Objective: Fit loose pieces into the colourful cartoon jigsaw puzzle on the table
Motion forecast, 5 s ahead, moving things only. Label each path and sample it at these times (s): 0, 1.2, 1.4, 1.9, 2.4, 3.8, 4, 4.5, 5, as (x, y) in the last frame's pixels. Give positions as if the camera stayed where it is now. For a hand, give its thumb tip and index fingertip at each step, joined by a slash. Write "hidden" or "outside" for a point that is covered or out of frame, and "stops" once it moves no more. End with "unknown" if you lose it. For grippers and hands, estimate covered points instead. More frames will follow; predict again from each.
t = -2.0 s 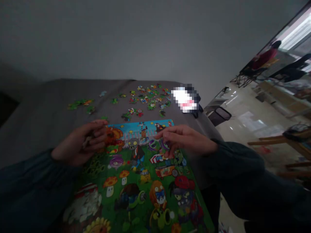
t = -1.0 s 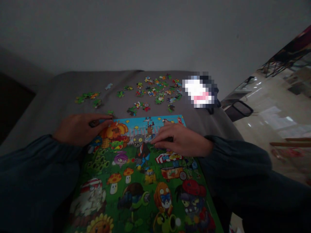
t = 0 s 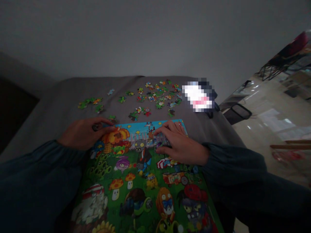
green jigsaw piece: (112, 118) (112, 118) (112, 118) (112, 118) (112, 118) (112, 118) (109, 116) (135, 128) (142, 164)
handful of jigsaw pieces: (97, 127) (96, 127) (96, 127) (96, 127) (97, 127) (81, 121) (87, 121) (108, 122) (113, 142)
left hand: (115, 126)/(110, 125) (114, 127)/(109, 125) (113, 127)/(108, 125) (115, 127)/(109, 125) (115, 127)/(109, 126) (94, 119)/(95, 120) (111, 120)/(113, 113) (132, 125)/(125, 127) (136, 134)/(134, 149)
right hand: (157, 150)/(153, 137) (166, 156)/(163, 146) (165, 150)/(163, 142) (161, 184)/(151, 181) (157, 188)/(151, 183) (172, 127)/(169, 118) (172, 127)/(169, 119) (149, 148)/(141, 127) (141, 171)/(135, 166)

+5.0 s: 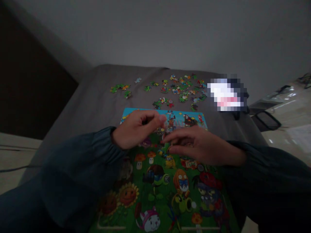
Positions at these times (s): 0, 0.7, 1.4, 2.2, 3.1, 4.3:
green jigsaw piece: (166, 147) hidden hidden hidden (164, 128) hidden
handful of jigsaw pieces: (146, 121) (149, 125) (149, 124) (153, 122) (156, 123) (155, 119)
left hand: (168, 118)/(162, 131) (159, 115)/(163, 114) (158, 118)/(163, 113) (157, 127)/(163, 115) (166, 131)/(166, 117) (162, 124)/(163, 118)
right hand: (167, 151)/(161, 147) (163, 175)/(151, 168) (164, 179)/(153, 171) (164, 185)/(153, 173) (172, 135)/(167, 125) (193, 168)/(186, 158)

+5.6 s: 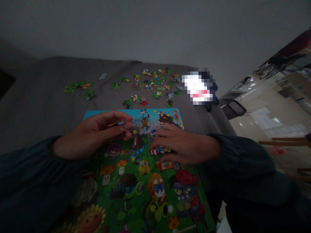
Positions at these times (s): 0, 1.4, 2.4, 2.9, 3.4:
handful of jigsaw pieces: (120, 124) hidden hidden (127, 135) (142, 146)
left hand: (129, 129)/(132, 123) (142, 170)/(143, 148) (142, 166)/(146, 154) (133, 144)/(143, 126) (122, 158)/(144, 118)
right hand: (159, 163)/(152, 153) (151, 163)/(147, 144) (153, 165)/(147, 141) (150, 159)/(144, 139) (146, 159)/(134, 141)

